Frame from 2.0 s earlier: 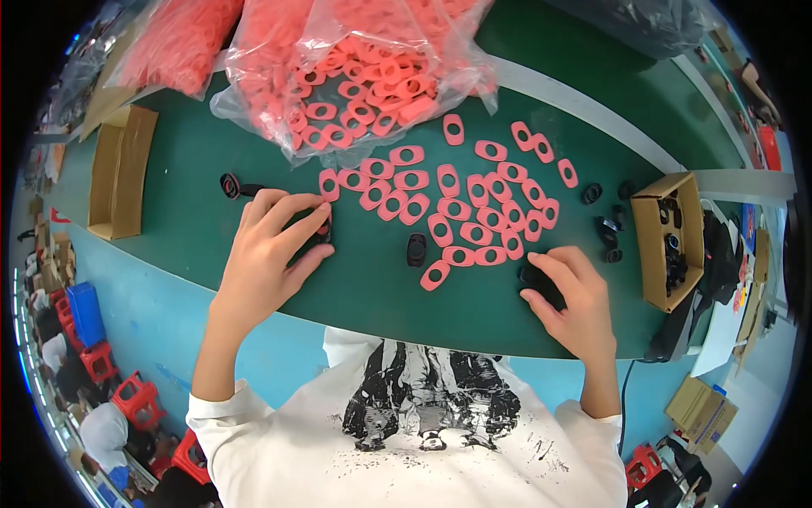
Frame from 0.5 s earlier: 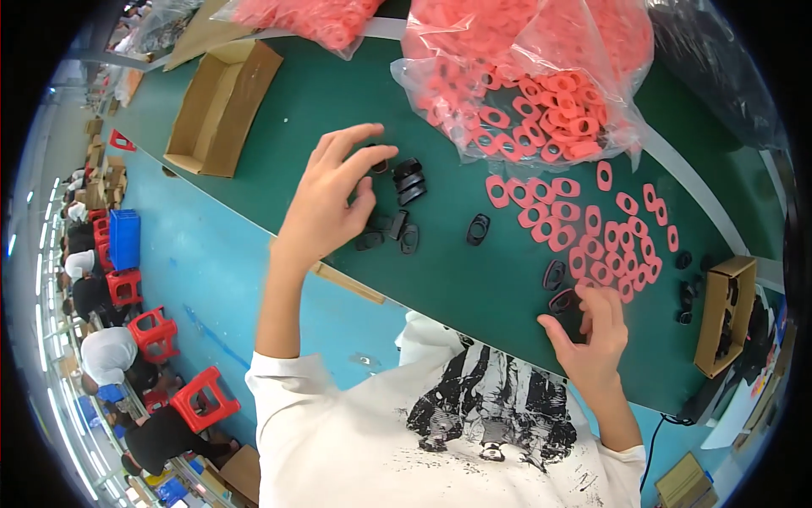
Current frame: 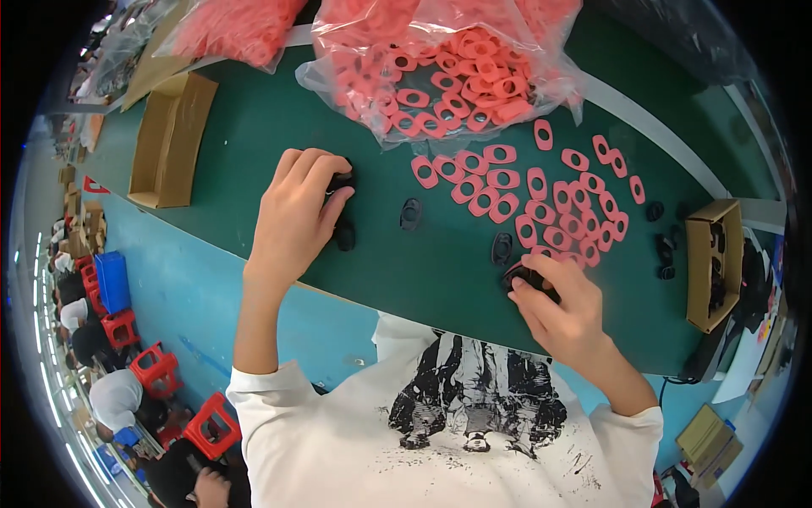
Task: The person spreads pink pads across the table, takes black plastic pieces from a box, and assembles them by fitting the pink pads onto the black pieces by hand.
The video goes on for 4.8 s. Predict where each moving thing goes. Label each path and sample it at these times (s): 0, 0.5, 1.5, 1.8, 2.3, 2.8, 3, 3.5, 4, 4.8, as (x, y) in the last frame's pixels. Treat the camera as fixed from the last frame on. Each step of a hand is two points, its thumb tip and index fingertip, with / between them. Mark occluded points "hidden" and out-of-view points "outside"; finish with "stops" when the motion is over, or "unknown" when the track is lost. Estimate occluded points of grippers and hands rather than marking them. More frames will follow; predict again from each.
black oval plastic piece: hidden hidden hidden hidden (661, 280) (587, 287) (588, 288) (582, 249) (586, 254) (579, 249)
black oval plastic piece: (410, 213) (410, 213) (410, 213) (410, 213) (410, 213) (410, 213) (410, 213) (410, 213) (410, 213) (446, 201)
black oval plastic piece: (341, 180) (355, 187) (424, 184) (437, 170) (422, 162) (419, 163) stops
left hand: (347, 189)/(345, 173) (339, 182)/(340, 165) (410, 195)/(414, 181) (415, 180)/(418, 173) (393, 173)/(398, 165) (398, 173)/(410, 155) (399, 176)/(410, 158) (389, 173)/(403, 145) (341, 240)/(326, 218) (447, 216)/(447, 188)
right hand: (520, 293)/(522, 283) (535, 291)/(524, 278) (658, 248)/(661, 226) (684, 289)/(687, 271) (654, 292)/(671, 273) (588, 310)/(605, 280) (582, 309)/(597, 280) (577, 262)/(595, 254) (583, 268)/(600, 265) (571, 263)/(594, 260)

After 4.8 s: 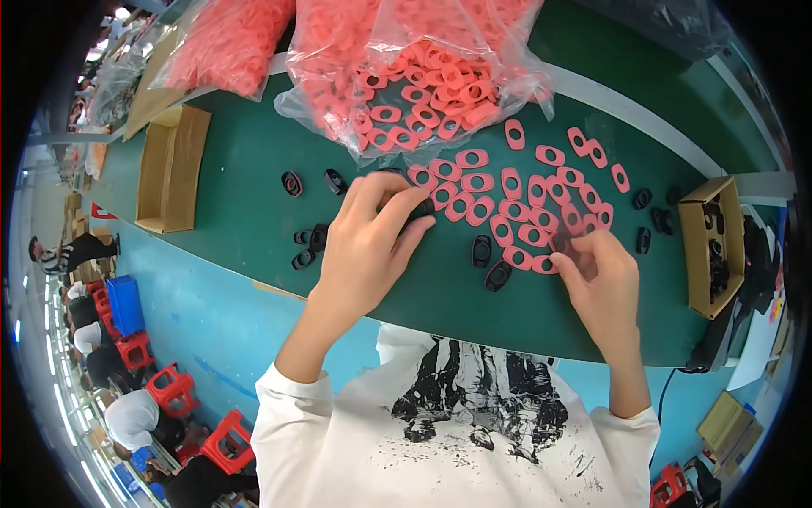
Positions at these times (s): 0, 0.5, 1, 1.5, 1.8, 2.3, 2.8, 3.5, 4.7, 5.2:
black oval plastic piece: (643, 240) (643, 240) (643, 240) (643, 240) (643, 240) (643, 240) (624, 250) (607, 270) (548, 270) (544, 272)
black oval plastic piece: (420, 208) (415, 195) (435, 194) (435, 191) (436, 191) (440, 192) (443, 188) (447, 206) stops
left hand: (424, 222)/(419, 195) (419, 205)/(424, 180) (420, 192)/(422, 185) (430, 183)/(418, 185) (435, 194)/(423, 188) (439, 205)/(427, 189) (445, 200)/(430, 180) (431, 221)/(433, 207) (319, 281)/(312, 258) (327, 261)/(334, 248)
right hand: (557, 257)/(580, 252) (558, 257)/(581, 249) (557, 253)/(578, 246) (560, 255)/(579, 251) (558, 255)/(576, 247) (643, 257)/(648, 244) (620, 253)/(624, 236) (601, 275)/(609, 251) (565, 280)/(557, 263) (560, 283)/(553, 265)

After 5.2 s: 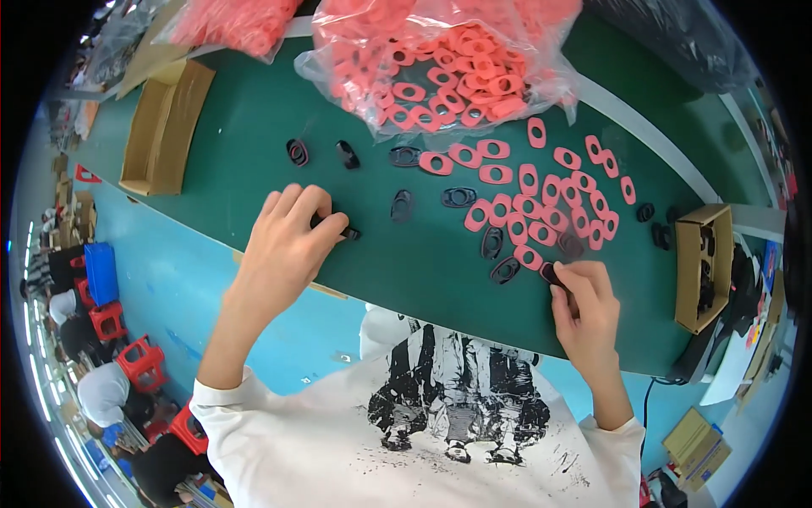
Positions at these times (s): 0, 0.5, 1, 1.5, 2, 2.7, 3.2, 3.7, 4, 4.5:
black oval plastic piece: hidden (662, 240) (662, 240) (656, 236) (619, 280) (621, 270) (630, 281) (626, 277) (586, 276) (530, 257)
black oval plastic piece: (346, 230) (472, 209) (483, 212) (419, 257) (410, 247) (437, 241) (475, 212) stops
left hand: (327, 237)/(338, 225) (460, 248)/(466, 227) (461, 223)/(470, 195) (399, 280)/(434, 262) (401, 273)/(416, 253) (435, 253)/(426, 229) (471, 228)/(458, 213) (476, 231)/(460, 227) (478, 226)/(457, 220) (444, 268)/(436, 233)
right hand: (560, 286)/(558, 268) (628, 280)/(632, 266) (676, 261)/(678, 248) (657, 255)/(668, 235) (622, 284)/(628, 271) (624, 274)/(623, 256) (615, 282)/(620, 253) (614, 277)/(621, 255) (587, 284)/(592, 257) (542, 273)/(536, 246)

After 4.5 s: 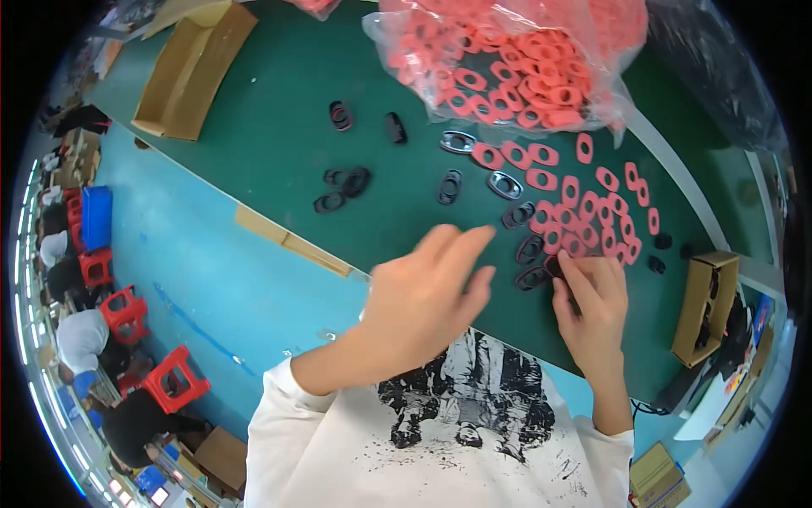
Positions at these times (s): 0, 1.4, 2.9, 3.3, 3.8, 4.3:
black oval plastic piece: (656, 264) (656, 264) (626, 288) (629, 281) (638, 256) (636, 254)
black oval plastic piece: (357, 182) (528, 200) (529, 217) (526, 212) (530, 218) (535, 225)
left hand: (472, 263)/(472, 226) (498, 214)/(526, 217) (502, 225)/(524, 218) (500, 230)/(523, 223) (500, 231)/(528, 224) (368, 153)/(387, 121)
right hand: (560, 283)/(561, 256) (646, 278)/(659, 256) (609, 299)/(627, 278) (616, 297)/(628, 272) (624, 271)/(644, 241) (629, 267)/(639, 238)

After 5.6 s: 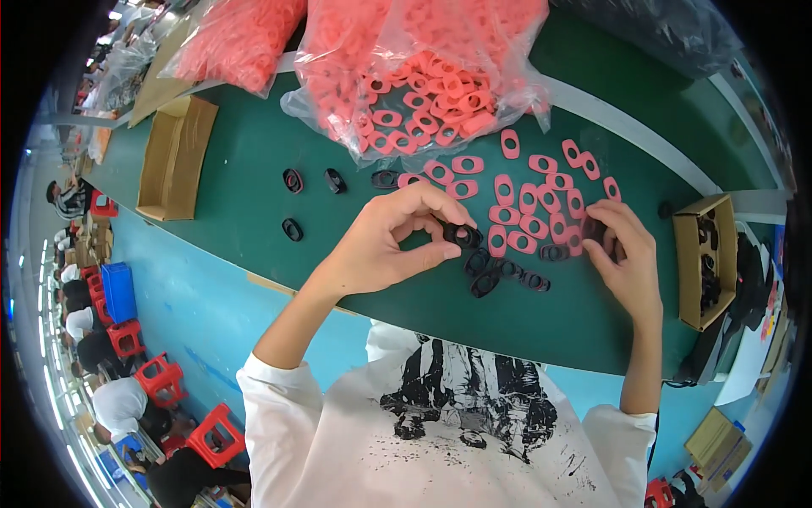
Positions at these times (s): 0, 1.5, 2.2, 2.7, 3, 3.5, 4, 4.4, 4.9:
black oval plastic piece: (624, 221) (624, 221) (624, 221) (624, 221) (624, 221) (624, 221) (626, 220) (623, 232) (589, 280)
black oval plastic piece: (463, 235) (500, 189) (611, 50) (643, 127) (564, 159) (484, 237) (488, 238) (487, 247) (498, 245)
clear, nearly empty plastic bag: hidden (683, 57) (642, 72) (653, 87) (659, 99) stops
left hand: (451, 251)/(459, 222) (515, 212)/(512, 187) (614, 70)/(614, 60) (631, 142)/(620, 129) (547, 194)/(552, 164) (494, 260)/(484, 246) (490, 259)/(481, 240) (482, 270)/(482, 254) (478, 270)/(492, 256)
right hand: (590, 247)/(592, 215) (701, 180)/(701, 173) (657, 170)/(666, 122) (631, 81)/(642, 84) (671, 95)/(665, 81) (673, 241)/(671, 220) (617, 234)/(625, 215) (610, 245)/(620, 214) (590, 304)/(591, 270)

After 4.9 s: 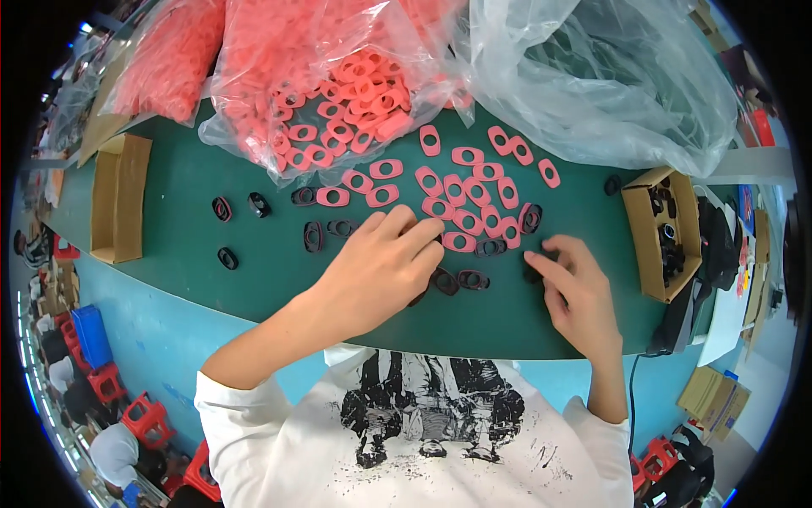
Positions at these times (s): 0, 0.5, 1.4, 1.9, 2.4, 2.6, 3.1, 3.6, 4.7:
black oval plastic piece: (535, 267) (529, 244) (514, 233) (511, 242) (513, 236) (513, 236) (513, 236) hidden hidden
black oval plastic piece: (227, 258) (227, 258) (227, 258) (227, 258) (233, 259) (264, 248) (336, 239) (387, 257) (394, 193)
left hand: (415, 272)/(426, 256) (421, 268)/(435, 243) (427, 267)/(431, 249) (391, 266)/(391, 240) (254, 265)/(236, 236) (284, 261)/(268, 231) (361, 232)/(354, 230) (359, 196)/(416, 205) (279, 227)/(271, 219)
right hand: (542, 290)/(537, 256) (529, 265)/(535, 218) (514, 254)/(515, 216) (512, 253)/(509, 225) (537, 247)/(539, 212) (577, 220)/(574, 190) (579, 227)/(576, 203) (406, 280)/(394, 256) (421, 197)/(409, 191)

